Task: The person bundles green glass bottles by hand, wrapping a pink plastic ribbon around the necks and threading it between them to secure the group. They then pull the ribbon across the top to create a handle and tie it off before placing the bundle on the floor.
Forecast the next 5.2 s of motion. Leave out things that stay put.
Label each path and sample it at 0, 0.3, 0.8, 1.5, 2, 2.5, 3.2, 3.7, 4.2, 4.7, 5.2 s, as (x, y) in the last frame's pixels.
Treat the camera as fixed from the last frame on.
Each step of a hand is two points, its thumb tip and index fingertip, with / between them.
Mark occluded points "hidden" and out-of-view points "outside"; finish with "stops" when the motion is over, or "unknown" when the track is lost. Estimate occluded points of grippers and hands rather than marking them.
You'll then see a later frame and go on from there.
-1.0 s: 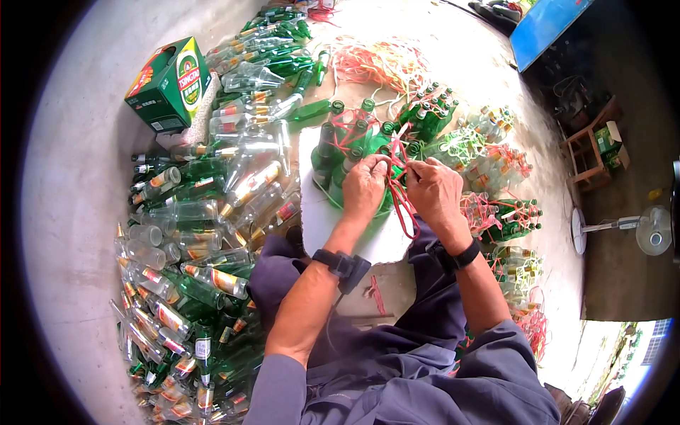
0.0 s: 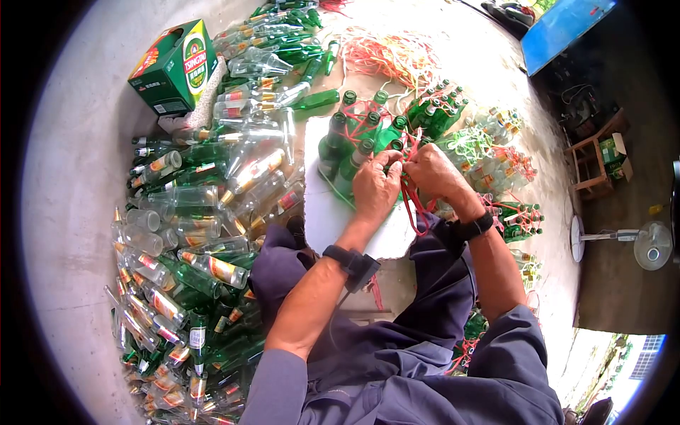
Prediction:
pink plastic ribbon: (408, 181) (409, 170) (408, 164) (407, 161) (395, 163) (385, 155) (378, 149) (384, 141) (383, 132) (395, 175) (400, 191)
left hand: (398, 162)/(398, 154) (395, 159)/(396, 152) (396, 160)/(394, 153) (392, 161)/(391, 153) (370, 143)/(363, 131) (325, 122)/(316, 113) (337, 52)/(329, 46) (344, 32)/(339, 25) (312, 107)/(305, 98) (399, 163)/(402, 137) (409, 169)/(414, 142)
right hand: (407, 160)/(414, 172) (396, 176)/(404, 185) (401, 170)/(405, 179) (405, 175)/(407, 161) (422, 167)/(426, 151) (427, 170)/(434, 155) (415, 195)/(417, 190) (419, 199)/(415, 209) (414, 202)/(413, 214) (418, 205)/(411, 207) (421, 214)/(410, 227)

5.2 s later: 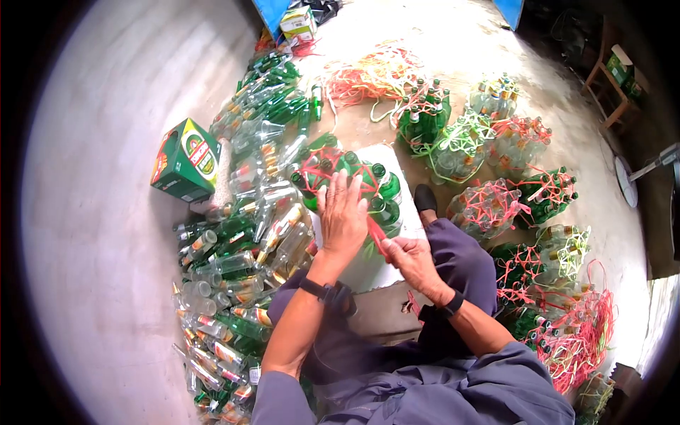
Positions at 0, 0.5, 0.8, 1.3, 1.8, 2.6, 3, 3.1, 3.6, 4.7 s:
pink plastic ribbon: (371, 221) (370, 224) (360, 221) (353, 216) (308, 179) stops
left hand: (364, 200)/(358, 174) (361, 198)/(362, 177) (359, 197)/(362, 177) (360, 197)/(362, 173) (312, 296)/(308, 276) (311, 272)/(312, 258) (320, 273)/(319, 263) (319, 276)/(318, 269) (326, 298)/(311, 279) (325, 293)/(313, 283)
right hand: (384, 240)/(381, 254) (402, 253)/(400, 255) (446, 302)/(445, 300) (452, 341)/(452, 339) (468, 297)/(469, 293) (339, 177)/(322, 163) (328, 175)/(315, 160) (327, 175)/(313, 160) (331, 190)/(310, 155) (322, 178)/(317, 159)

